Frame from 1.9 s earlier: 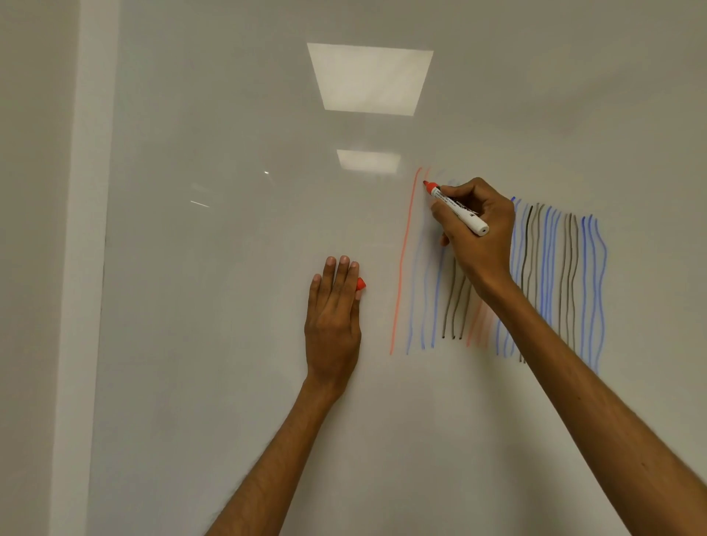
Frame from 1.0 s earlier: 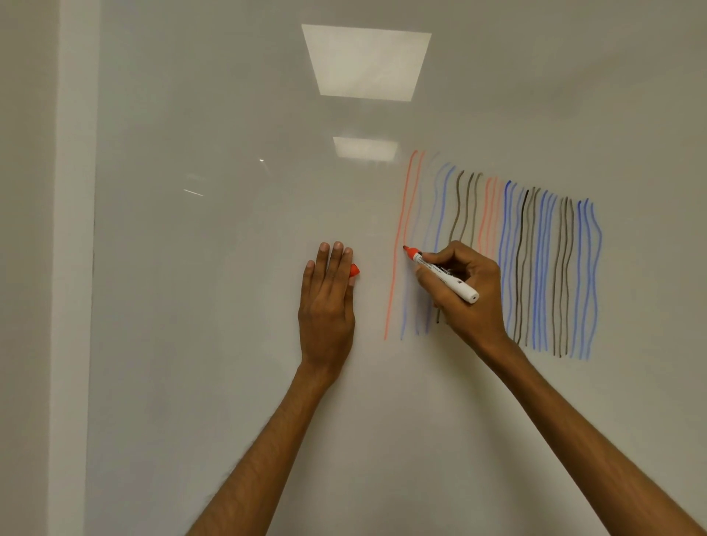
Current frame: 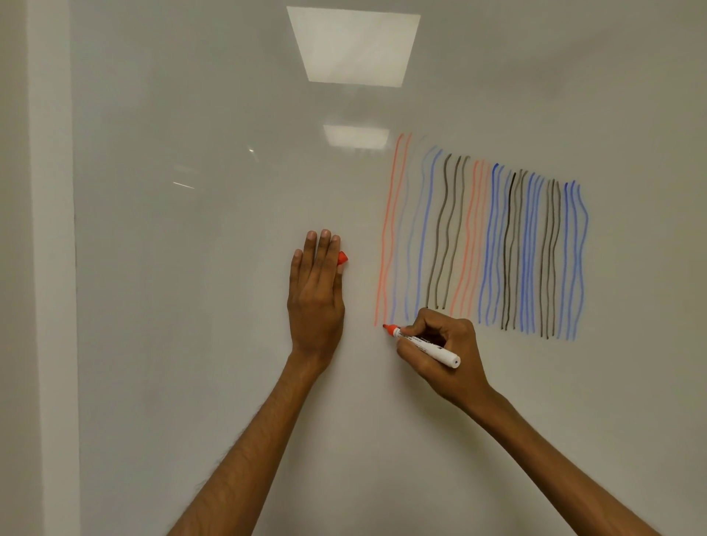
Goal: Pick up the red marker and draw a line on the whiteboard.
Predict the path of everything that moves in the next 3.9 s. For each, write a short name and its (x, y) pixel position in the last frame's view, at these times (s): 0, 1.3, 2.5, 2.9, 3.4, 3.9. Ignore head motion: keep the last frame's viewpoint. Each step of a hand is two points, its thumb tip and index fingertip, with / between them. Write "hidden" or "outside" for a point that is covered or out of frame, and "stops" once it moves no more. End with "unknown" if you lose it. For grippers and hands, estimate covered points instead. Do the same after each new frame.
red marker with white barrel: (423, 346) (425, 156) (408, 321) (406, 338) (427, 369) (427, 513)
red marker cap: (341, 257) (341, 261) (341, 264) (337, 283) (335, 378) (373, 530)
left hand: (335, 267)/(327, 237) (336, 265)/(328, 239) (331, 273)/(324, 242) (328, 291)/(322, 263) (334, 387)/(337, 362) outside/(378, 512)
right hand: (398, 336)/(406, 343) (403, 144)/(410, 151) (384, 306)/(393, 315) (381, 325)/(389, 332) (409, 368)/(404, 364) (411, 510)/(406, 512)

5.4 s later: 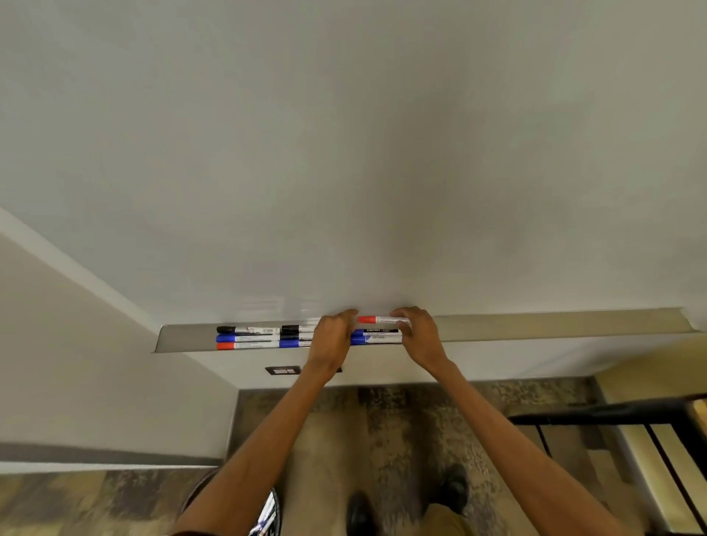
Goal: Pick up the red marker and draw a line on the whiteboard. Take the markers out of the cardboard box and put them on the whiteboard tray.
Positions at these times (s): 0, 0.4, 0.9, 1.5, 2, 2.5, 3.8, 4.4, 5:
red marker with white barrel: (383, 319) (372, 325) (370, 326) (372, 327) (372, 327) hidden hidden hidden hidden
left hand: (352, 325)/(355, 316) (347, 341)/(333, 320) (347, 343)/(338, 318) (439, 342)/(437, 327) (643, 375)/(632, 364) outside outside outside outside
right hand: (399, 324)/(392, 320) (386, 327)/(383, 322) (392, 331)/(389, 318) (492, 331)/(492, 320) outside outside outside outside outside

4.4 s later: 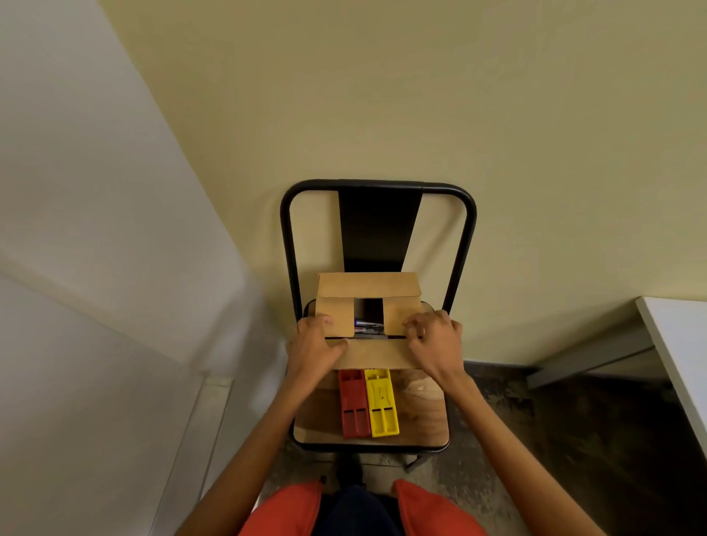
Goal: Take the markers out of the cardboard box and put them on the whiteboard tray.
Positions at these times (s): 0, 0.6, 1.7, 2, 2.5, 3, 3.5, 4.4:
white marker with blue cap: hidden hidden (366, 320) (366, 320) (366, 320) hidden hidden (363, 335)
slim white marker: hidden hidden (361, 328) (361, 328) (361, 328) (358, 325) (361, 327) (352, 292)
left hand: (346, 340)/(331, 319) (362, 326)/(323, 289) (297, 313)/(282, 296) (309, 304)/(315, 299) (350, 332)/(356, 326) (345, 323)/(350, 317) (348, 327)/(353, 322) (347, 301)/(351, 299)
right hand: (411, 324)/(405, 322) (368, 301)/(395, 257) (444, 297)/(454, 295) (437, 303)/(424, 295) (418, 320)/(419, 316) (377, 322)/(377, 316) (380, 319)/(380, 306) (366, 339)/(370, 330)

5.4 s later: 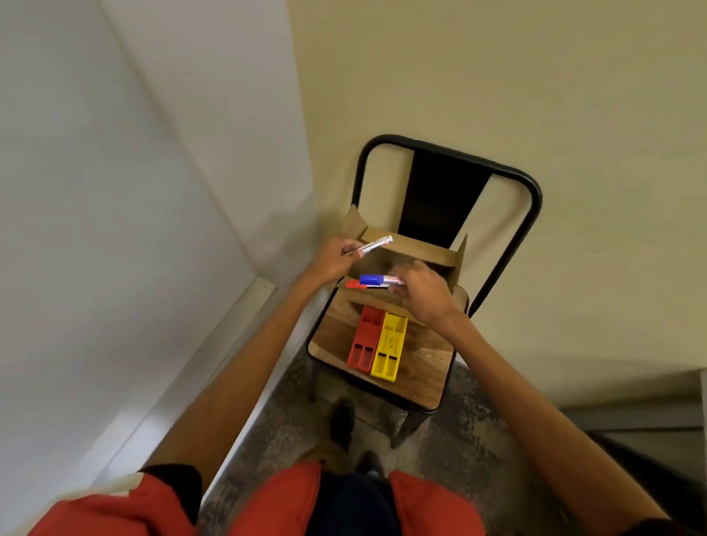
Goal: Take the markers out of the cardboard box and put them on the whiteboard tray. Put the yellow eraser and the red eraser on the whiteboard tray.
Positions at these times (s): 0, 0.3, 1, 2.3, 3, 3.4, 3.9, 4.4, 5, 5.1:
white marker with blue cap: (384, 280) (335, 309) (141, 447) outside outside outside outside outside stops
slim white marker: (368, 246) (284, 299) (80, 520) outside outside outside stops
white marker with red cap: (373, 286) (323, 315) (134, 459) outside stops
left hand: (359, 253)/(365, 250) (281, 306)/(282, 301) (86, 531)/(86, 519) outside outside outside outside outside (234, 441)/(218, 424) (268, 418)/(249, 402)
right hand: (391, 284)/(389, 275) (346, 311)/(341, 302) (149, 444)/(146, 431) outside/(75, 527) outside/(71, 532) outside outside (94, 524)/(62, 518) (279, 403)/(266, 383) (307, 385)/(298, 366)

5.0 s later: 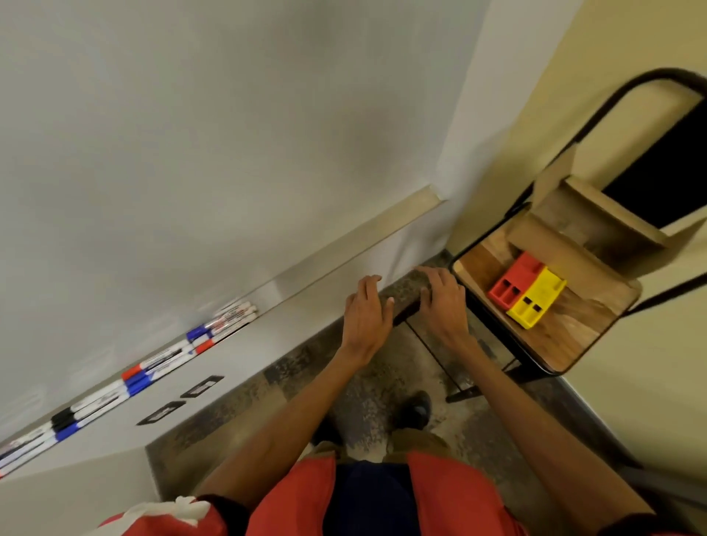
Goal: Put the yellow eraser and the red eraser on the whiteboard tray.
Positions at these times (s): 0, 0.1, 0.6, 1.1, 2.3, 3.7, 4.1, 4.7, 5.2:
yellow eraser: (537, 297) (537, 297) (524, 301) (531, 302) (337, 266) (283, 284) stops
red eraser: (516, 282) (516, 282) (516, 282) (516, 282) (516, 282) (516, 282) (516, 282) (502, 286) (496, 290)
left hand: (390, 298)/(380, 280) (422, 295)/(409, 276) (525, 313)/(517, 288) (529, 336)/(523, 311) (324, 287)/(319, 269) (288, 306)/(278, 287) (352, 288)/(344, 272) (507, 298)/(479, 272) (490, 307)/(484, 287)
right hand: (427, 292)/(422, 271) (455, 290)/(452, 270) (541, 307)/(544, 272) (548, 319)/(533, 286) (343, 279)/(338, 251) (306, 290)/(299, 265) (370, 273)/(371, 253) (517, 287)/(520, 248) (505, 299)/(503, 271)

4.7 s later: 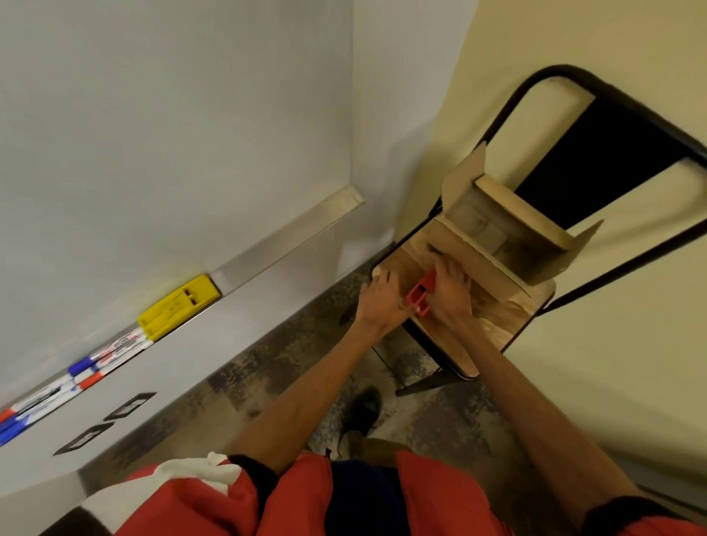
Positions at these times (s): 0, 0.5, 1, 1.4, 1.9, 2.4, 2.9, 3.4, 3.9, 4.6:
red eraser: (424, 290) (420, 294) (322, 312) (204, 374) outside outside outside outside outside outside
left hand: (419, 306)/(395, 279) (406, 315)/(401, 294) (316, 330)/(300, 307) (195, 399)/(167, 375) outside outside outside outside outside outside
right hand: (432, 293)/(434, 253) (421, 305)/(420, 277) (328, 328)/(321, 297) (201, 397)/(197, 358) outside outside outside outside outside outside

